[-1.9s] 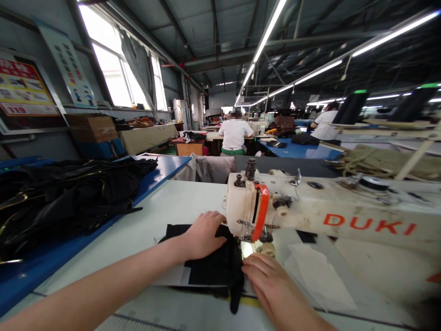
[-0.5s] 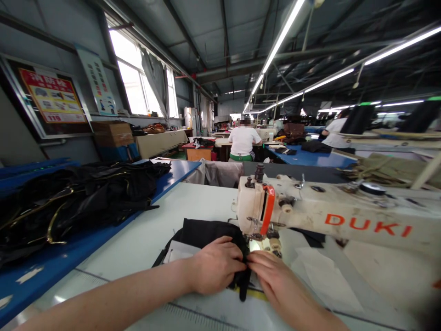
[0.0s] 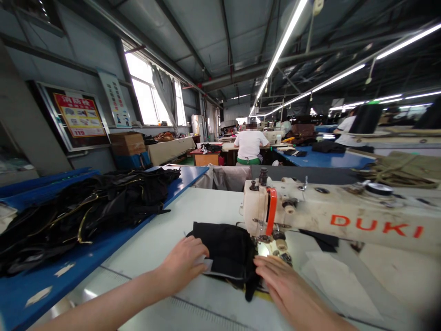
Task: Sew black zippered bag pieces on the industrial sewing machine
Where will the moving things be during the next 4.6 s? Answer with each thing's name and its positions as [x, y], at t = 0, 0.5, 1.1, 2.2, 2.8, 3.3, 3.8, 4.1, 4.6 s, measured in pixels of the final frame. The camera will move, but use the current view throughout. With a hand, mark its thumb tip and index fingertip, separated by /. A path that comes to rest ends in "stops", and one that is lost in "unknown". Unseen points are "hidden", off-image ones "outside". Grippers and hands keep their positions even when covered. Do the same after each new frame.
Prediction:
left hand: [204, 264]/[207, 260] [223, 265]/[222, 261] [228, 280]/[233, 250] [256, 258]/[251, 264] [257, 264]/[257, 269] [254, 266]/[258, 267] [256, 266]/[260, 266] [256, 268]/[259, 267] [248, 271]/[261, 268]
right hand: [269, 279]/[253, 275] [270, 281]/[253, 276] [271, 282]/[253, 276] [271, 288]/[255, 280] [269, 288]/[254, 281] [271, 283]/[258, 278] [268, 282]/[259, 280] [270, 288]/[259, 284] [270, 274]/[258, 272]

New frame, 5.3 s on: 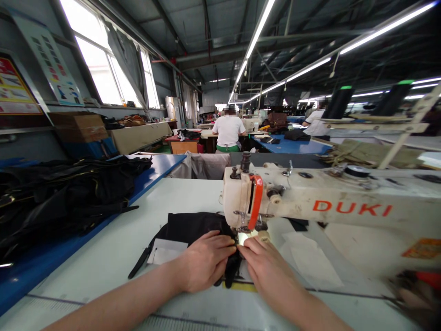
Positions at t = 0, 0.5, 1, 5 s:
left hand: [227, 261]/[242, 254] [228, 259]/[241, 252] [229, 250]/[239, 244] unknown

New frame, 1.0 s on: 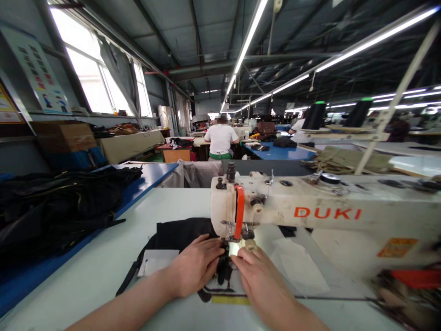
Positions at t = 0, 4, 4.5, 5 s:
black zippered bag piece with white label: [179, 248] hidden hidden outside

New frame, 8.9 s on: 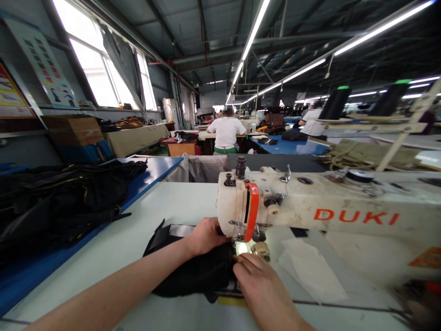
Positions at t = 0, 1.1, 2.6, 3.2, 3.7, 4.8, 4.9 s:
black zippered bag piece with white label: [192, 267] [191, 266] [187, 274] stops
left hand: [229, 239]/[232, 234] [217, 239]/[218, 237] [224, 262]/[223, 267] [232, 263]/[225, 265] [235, 265]/[232, 263] [236, 260]/[228, 264] [236, 259]/[228, 264]
right hand: [238, 277]/[232, 276] [245, 276]/[233, 280] [240, 294]/[229, 286] [240, 298]/[230, 290] stops

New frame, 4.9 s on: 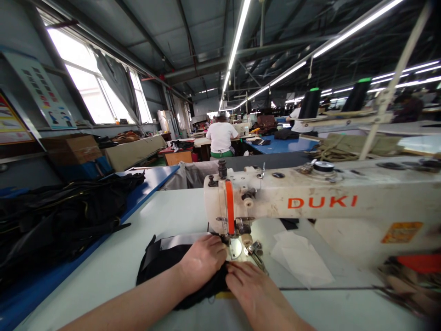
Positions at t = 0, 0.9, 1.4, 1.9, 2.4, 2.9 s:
black zippered bag piece with white label: [181, 271] [180, 269] [178, 270] [177, 268] [182, 260] [182, 261]
left hand: [230, 255]/[223, 261] [226, 266]/[225, 268] [216, 279]/[229, 271] [217, 280]/[231, 264] [219, 261]/[230, 251] [220, 259]/[228, 251]
right hand: [235, 293]/[225, 284] [243, 288]/[230, 295] [239, 274]/[231, 280] [238, 272]/[229, 275] [237, 266]/[230, 268] [242, 266]/[230, 268]

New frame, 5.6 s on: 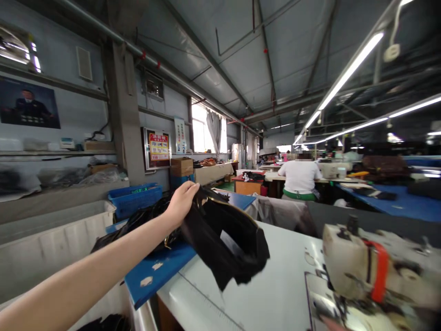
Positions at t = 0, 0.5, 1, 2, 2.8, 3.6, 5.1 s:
black zippered bag piece with white label: [225, 239] [247, 282] outside outside [255, 275] [257, 293] [263, 293]
left hand: [200, 183]/[199, 193] [255, 292]/[274, 317] outside/[277, 319] outside [263, 284]/[281, 276] outside outside/[317, 330]

